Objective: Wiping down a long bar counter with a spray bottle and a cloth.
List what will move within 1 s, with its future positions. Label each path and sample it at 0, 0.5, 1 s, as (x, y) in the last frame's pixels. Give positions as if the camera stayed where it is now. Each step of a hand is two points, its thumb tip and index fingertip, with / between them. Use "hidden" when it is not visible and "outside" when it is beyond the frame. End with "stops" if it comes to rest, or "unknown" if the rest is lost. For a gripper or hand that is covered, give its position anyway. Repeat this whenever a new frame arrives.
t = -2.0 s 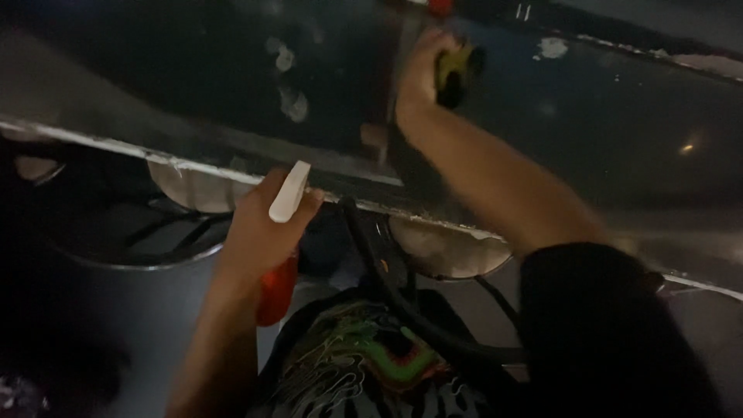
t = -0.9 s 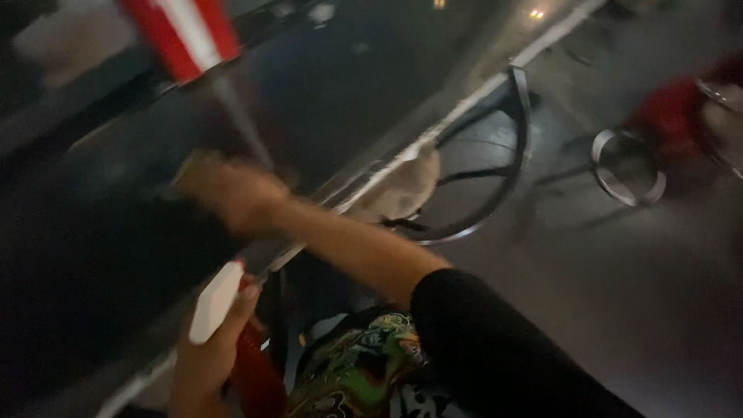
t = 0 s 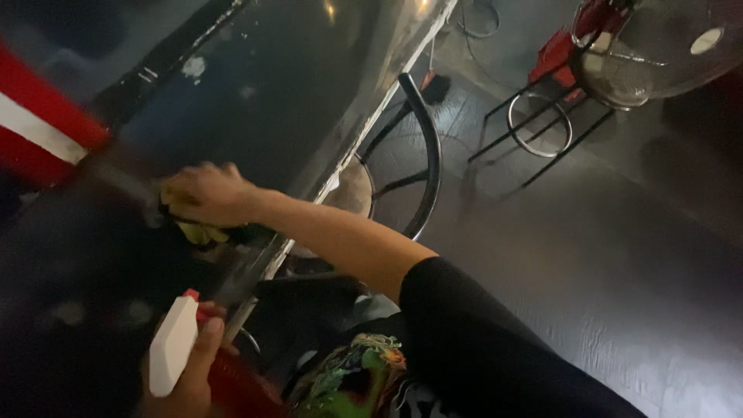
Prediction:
red spray bottle with white nozzle: (209, 369) (200, 377) (194, 382)
yellow and black cloth: (197, 215) (192, 193) (224, 160)
right hand: (180, 211)/(163, 183) (187, 120)/(193, 107) (170, 182)/(147, 159)

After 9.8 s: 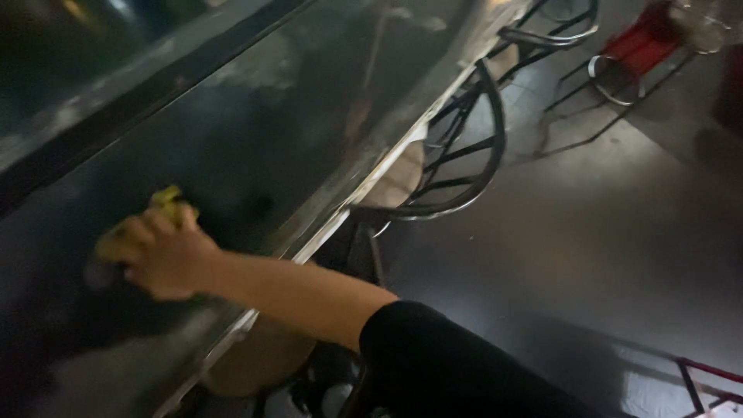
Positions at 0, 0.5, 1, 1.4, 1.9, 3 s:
red spray bottle with white nozzle: hidden (290, 354) (276, 342) (261, 364) (270, 346) (284, 348)
yellow and black cloth: (145, 230) (324, 138) (102, 244) (304, 109) (99, 188) (153, 189)
left hand: (319, 345)/(289, 330) (324, 344)/(288, 347) (285, 315)/(258, 321) (266, 336)/(248, 337) (280, 319)/(258, 317) (306, 324)/(295, 324)
right hand: (131, 281)/(105, 253) (314, 160)/(310, 134) (131, 285)/(96, 271) (273, 122)/(270, 102) (97, 235)/(66, 210) (125, 235)/(104, 202)

